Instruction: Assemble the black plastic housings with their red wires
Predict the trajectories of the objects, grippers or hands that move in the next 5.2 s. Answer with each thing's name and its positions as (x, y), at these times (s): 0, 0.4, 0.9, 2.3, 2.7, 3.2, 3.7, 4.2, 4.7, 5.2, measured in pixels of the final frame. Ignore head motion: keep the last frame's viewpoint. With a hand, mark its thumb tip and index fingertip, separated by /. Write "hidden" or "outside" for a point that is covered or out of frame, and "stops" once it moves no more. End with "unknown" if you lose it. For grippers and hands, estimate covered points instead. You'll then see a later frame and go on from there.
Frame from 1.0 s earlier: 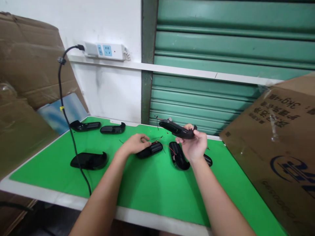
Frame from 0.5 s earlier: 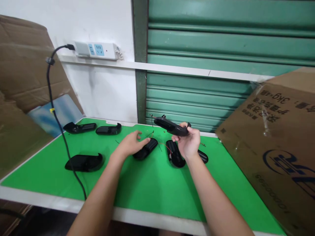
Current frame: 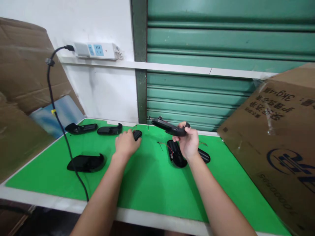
black plastic housing with red wires: (169, 128) (159, 136) (154, 134) (159, 160) (156, 147) (156, 148) (154, 142) (154, 141) (155, 144) (155, 147)
black plastic housing with red wires: (134, 137) (128, 138) stops
left hand: (141, 136)/(134, 132) (153, 125)/(164, 141) (155, 132)/(155, 129) (169, 150)/(167, 156) (159, 134)/(163, 137) (161, 135)/(165, 138) (154, 131)/(156, 134) (154, 131)/(157, 135) (159, 133)/(162, 133) (161, 135)/(163, 137)
right hand: (185, 128)/(181, 129) (173, 136)/(173, 135) (166, 130)/(169, 124) (166, 132)/(163, 135) (163, 131)/(165, 132) (161, 135)/(163, 133) (158, 139)/(152, 137) (158, 140)/(155, 141) (160, 142)/(155, 135) (160, 142)/(153, 134)

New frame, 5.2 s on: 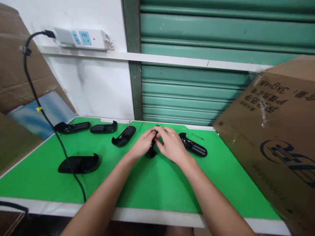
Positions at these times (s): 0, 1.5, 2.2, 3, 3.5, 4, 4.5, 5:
black plastic housing with red wires: (153, 144) (153, 144) (153, 142) (159, 140) stops
left hand: (158, 131)/(161, 133) (157, 131)/(159, 135) (153, 137)/(158, 134) (156, 138)/(159, 130) (159, 137)/(159, 127) (157, 138)/(159, 127) (158, 144)/(160, 126) (157, 135)/(159, 125)
right hand: (158, 139)/(151, 131) (158, 139)/(154, 133) (159, 139)/(152, 136) (160, 139)/(156, 120) (159, 138)/(157, 119) (158, 138)/(157, 120) (158, 139)/(157, 120) (161, 133)/(157, 120)

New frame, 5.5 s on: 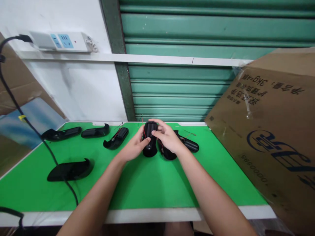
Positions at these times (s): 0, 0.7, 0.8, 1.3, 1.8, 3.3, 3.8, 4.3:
black plastic housing with red wires: (150, 138) (150, 139) (151, 139) (140, 133) (145, 140) (176, 140) stops
black plastic housing with red wires: (116, 138) (116, 138) (116, 138) (116, 138) (116, 138) (116, 138) (119, 147) (141, 129)
black plastic housing with red wires: (167, 151) (167, 151) (167, 151) (167, 151) (170, 144) (183, 140) stops
left hand: (154, 137)/(154, 123) (151, 144)/(154, 126) (150, 144)/(154, 126) (140, 130)/(141, 126) (145, 137)/(143, 129) unknown
right hand: (152, 133)/(148, 121) (153, 132)/(150, 122) (153, 132)/(150, 122) (160, 128)/(161, 124) (164, 148)/(166, 134) (103, 174)/(110, 163) (119, 157)/(118, 150) (143, 132)/(150, 134)

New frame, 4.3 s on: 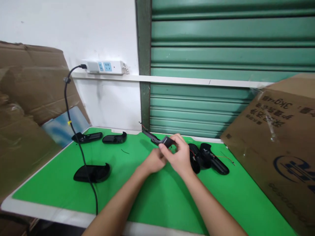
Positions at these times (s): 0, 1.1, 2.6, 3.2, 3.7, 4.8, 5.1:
black plastic housing with red wires: (158, 140) (154, 136) (156, 154) (157, 156) (158, 158) (160, 163) (160, 161)
left hand: (170, 155)/(170, 154) (160, 139)/(153, 132) (161, 143)/(162, 145) (167, 143)/(165, 146) (169, 147)/(166, 147) (164, 147)/(174, 155) (162, 144)/(173, 148)
right hand: (162, 144)/(168, 146) (161, 148)/(164, 133) (171, 144)/(167, 144) (168, 145)/(165, 146) (168, 144)/(166, 144) (167, 141)/(167, 142) (163, 147)/(160, 145)

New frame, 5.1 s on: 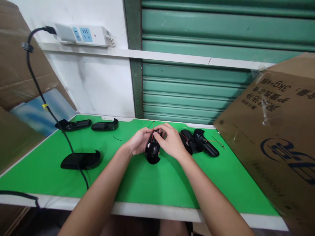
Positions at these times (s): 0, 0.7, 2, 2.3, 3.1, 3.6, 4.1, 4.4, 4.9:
black plastic housing with red wires: (153, 147) (154, 139) (153, 141) (154, 142) (153, 134) stops
left hand: (154, 131)/(166, 134) (157, 123)/(158, 125) (163, 133)/(157, 122) (166, 142)/(159, 125) (155, 129)/(155, 124) (154, 132)/(150, 122) (154, 134)/(151, 120) (151, 135)/(153, 120) (156, 135)/(154, 119)
right hand: (155, 133)/(153, 131) (156, 130)/(157, 127) (160, 130)/(161, 129) (160, 132)/(161, 129) (157, 130)/(153, 127) (157, 131)/(152, 129) (157, 131)/(153, 131) (158, 131)/(153, 131) (158, 131)/(158, 123)

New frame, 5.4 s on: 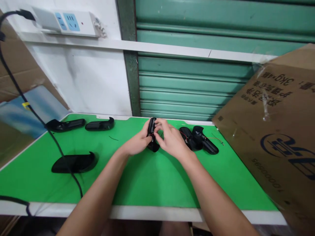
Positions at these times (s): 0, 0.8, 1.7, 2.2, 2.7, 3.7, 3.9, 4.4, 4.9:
left hand: (155, 139)/(156, 118) (156, 139)/(159, 122) (150, 132)/(154, 121) (154, 130)/(157, 120) (156, 132)/(157, 121) (153, 137)/(157, 123) (152, 138)/(158, 123) (154, 132)/(157, 122) (151, 131)/(151, 118)
right hand: (157, 133)/(152, 121) (157, 132)/(153, 127) (157, 131)/(156, 123) (157, 134)/(157, 113) (158, 134)/(155, 114) (157, 135)/(154, 115) (156, 134)/(155, 116) (157, 134)/(154, 115) (161, 126)/(159, 114)

